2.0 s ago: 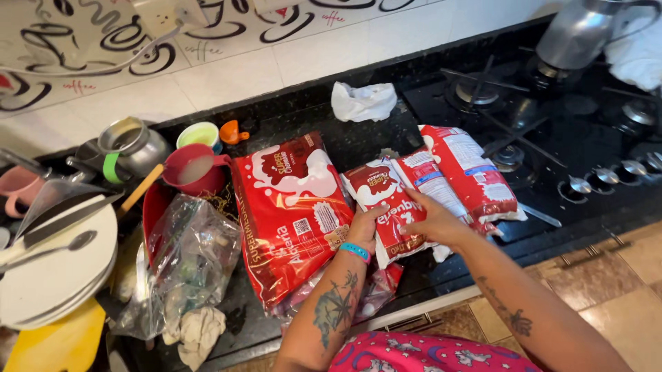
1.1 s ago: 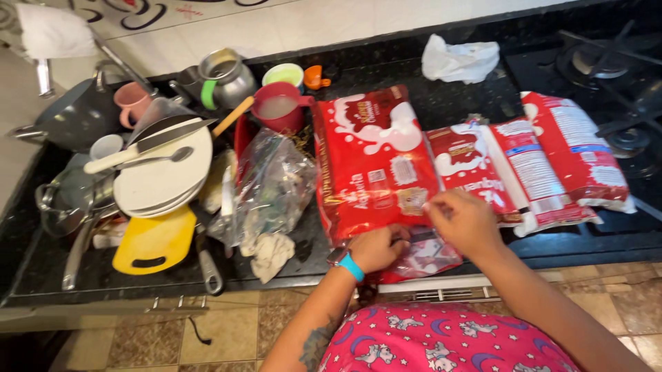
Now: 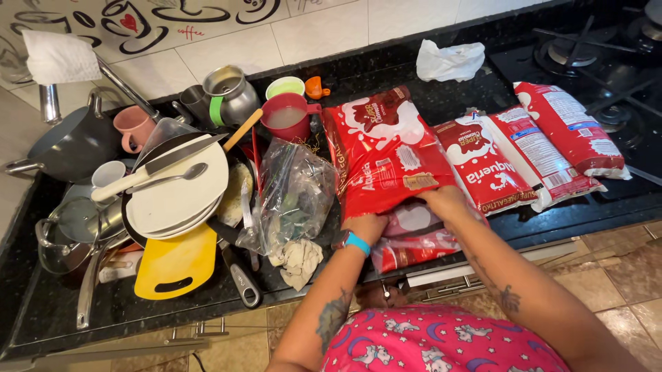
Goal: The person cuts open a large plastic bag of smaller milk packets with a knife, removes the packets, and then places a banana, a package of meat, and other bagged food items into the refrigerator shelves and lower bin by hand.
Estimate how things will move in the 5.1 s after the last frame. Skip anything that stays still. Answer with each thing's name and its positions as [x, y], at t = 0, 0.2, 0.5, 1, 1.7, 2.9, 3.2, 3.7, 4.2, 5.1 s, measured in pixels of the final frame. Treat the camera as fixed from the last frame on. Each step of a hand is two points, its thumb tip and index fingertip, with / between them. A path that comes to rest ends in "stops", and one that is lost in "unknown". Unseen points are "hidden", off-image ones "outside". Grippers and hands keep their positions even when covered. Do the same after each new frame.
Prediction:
red and white milk packet: hidden hidden [418, 219] [426, 236] [426, 240] [547, 140] [523, 131] [518, 132] stops
left hand: [387, 215]/[373, 211] [393, 227]/[377, 222] [402, 242]/[374, 236] [424, 259]/[396, 220] [426, 253]/[404, 227] [571, 129]/[508, 114] [539, 154]/[502, 129] [519, 186]/[513, 162] [400, 191]/[393, 194] [393, 198]/[388, 198]
right hand: [410, 194]/[422, 197] [434, 198]/[431, 205] [454, 205]/[453, 209] [464, 229]/[469, 225] [452, 247]/[447, 229] [541, 111]/[542, 107] [519, 132]/[529, 109] [525, 143]/[527, 125] [409, 208]/[399, 198] [419, 207]/[421, 208]

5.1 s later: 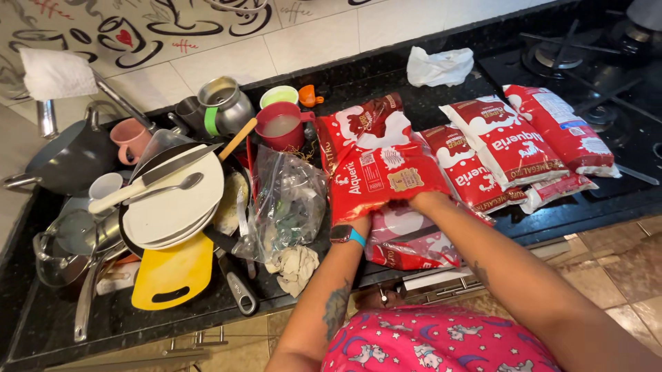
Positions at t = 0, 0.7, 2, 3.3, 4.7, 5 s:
large red plastic milk multipack bag: [381, 165] [382, 165] [403, 161] [401, 165] [388, 169] [388, 168]
red and white milk packet: [502, 142] [502, 142] [502, 142] [491, 127] [467, 119] [467, 119]
red and white milk packet: hidden [417, 223] [563, 124] [529, 109] stops
left hand: [386, 205]/[381, 204] [411, 246]/[413, 196] [571, 109]/[530, 103] [399, 221]/[390, 185] [336, 128]/[321, 136] [348, 141]/[342, 139]
right hand: [412, 213]/[415, 213] [436, 219]/[429, 215] [581, 127]/[587, 92] [484, 149]/[484, 131] [380, 148]/[376, 148] [404, 148]/[401, 146]

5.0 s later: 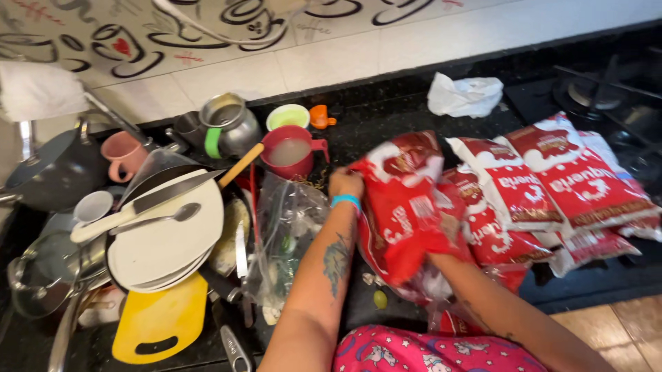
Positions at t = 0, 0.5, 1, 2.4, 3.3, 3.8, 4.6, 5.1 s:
large red plastic milk multipack bag: [405, 212] [376, 204] [370, 120] [403, 107] stops
red and white milk packet: [486, 227] [486, 227] [486, 227] [486, 227] [470, 229] [474, 230] [474, 230] hidden
red and white milk packet: hidden [499, 257] outside [495, 120] [428, 227] [433, 230] [521, 271] hidden
left hand: [363, 176]/[356, 173] [320, 134]/[320, 128] [299, 75]/[290, 73] [404, 163]/[404, 178] [455, 257]/[431, 218] [460, 280]/[466, 251] outside outside
right hand: [430, 204]/[426, 201] [535, 223]/[516, 214] outside [528, 78]/[531, 80] [486, 290]/[479, 267] [473, 304]/[484, 270] outside outside

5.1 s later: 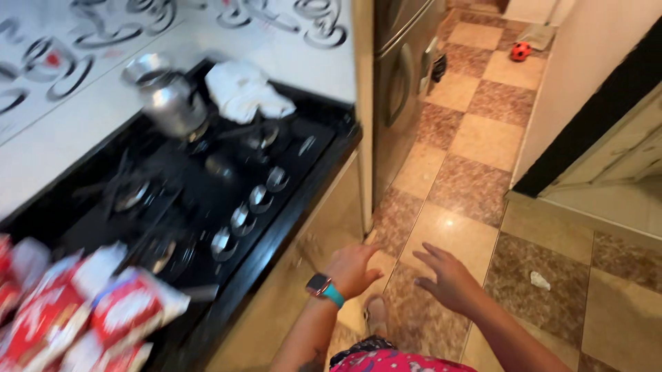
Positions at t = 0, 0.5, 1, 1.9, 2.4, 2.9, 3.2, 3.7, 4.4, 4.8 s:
lower refrigerator door: [403, 98] [403, 98] [419, 77] [452, 75] [448, 79] [444, 83] stops
left hand: [382, 272]/[379, 247] [407, 97]/[411, 54] [389, 76]/[396, 47] [431, 79]/[399, 53] [432, 121]/[411, 100] [431, 118]/[410, 101] [430, 103]/[410, 93] [401, 124]/[385, 119] [361, 150]/[353, 142] [354, 151]/[353, 151]
right hand: [417, 282]/[415, 253] [434, 131]/[433, 106] [403, 68]/[410, 56] [509, 68]/[508, 52] unknown

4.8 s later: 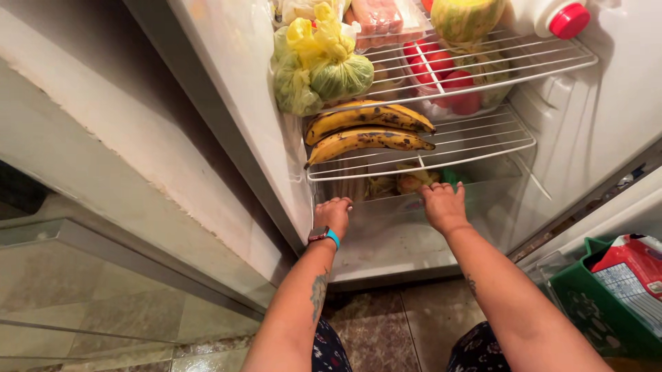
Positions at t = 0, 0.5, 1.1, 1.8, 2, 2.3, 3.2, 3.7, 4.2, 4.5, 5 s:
clear plastic crisper drawer: [414, 207] [413, 211] [425, 217] [415, 213] [423, 226] stops
ripe yellow plantain: [370, 115] [370, 115] [370, 115] [370, 115] [359, 117] [356, 120] [439, 175] [366, 122] [351, 71] [346, 67] [357, 64]
clear package of sausages: [388, 21] [388, 21] [388, 21] [388, 21] [388, 21] [388, 21] [388, 21] [388, 21] [382, 23] [377, 14] outside
left hand: [351, 206]/[353, 204] [356, 223]/[352, 225] [363, 251]/[361, 250] [363, 252]/[359, 249] [372, 210]/[369, 200] [361, 183]/[353, 161] [443, 150]/[456, 156] [389, 115]/[377, 105] [354, 30]/[347, 35] [348, 22]/[341, 30] [359, 23]/[348, 30]
right hand: [423, 201]/[421, 190] [428, 210]/[429, 209] [439, 237]/[437, 232] [410, 166]/[412, 161] [383, 133]/[394, 99] [391, 137]/[394, 105] [465, 236]/[472, 186] [458, 45]/[429, 49] [421, 17]/[433, 31] [412, 5]/[406, 28] outside/[419, 10]

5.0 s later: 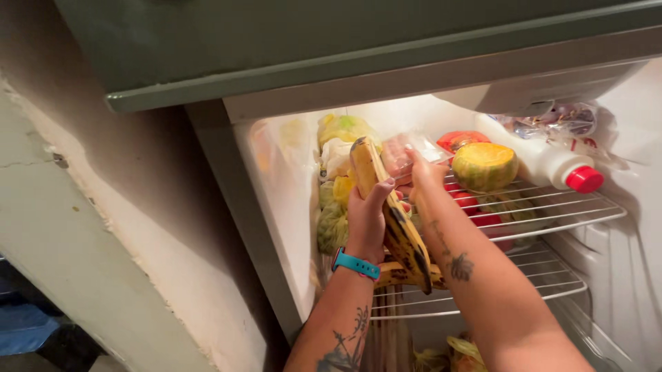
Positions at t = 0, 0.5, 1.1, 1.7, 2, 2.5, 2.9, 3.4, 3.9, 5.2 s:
ripe yellow plantain: [391, 212] [397, 215] [413, 223] [390, 233] [387, 228] [389, 229] [389, 229] [423, 212] [434, 166] [346, 125]
clear package of sausages: [412, 155] [430, 135] [526, 219] [472, 294] [438, 247] [426, 210] [426, 205] hidden hidden hidden
left hand: [391, 180]/[381, 182] [401, 186]/[390, 186] [425, 211]/[417, 199] [406, 225]/[396, 208] [403, 219]/[388, 208] [408, 221]/[393, 206] [405, 221]/[391, 206] [434, 209]/[420, 195] [453, 231]/[453, 213] [389, 225]/[374, 192]
right hand: [404, 144]/[437, 160] [435, 142]/[467, 143] [572, 234]/[560, 222] [504, 304]/[493, 295] [441, 245]/[448, 246] [416, 213]/[429, 221] [418, 215]/[420, 229] [425, 277]/[458, 226] [446, 197]/[436, 166] [352, 136]/[369, 121]

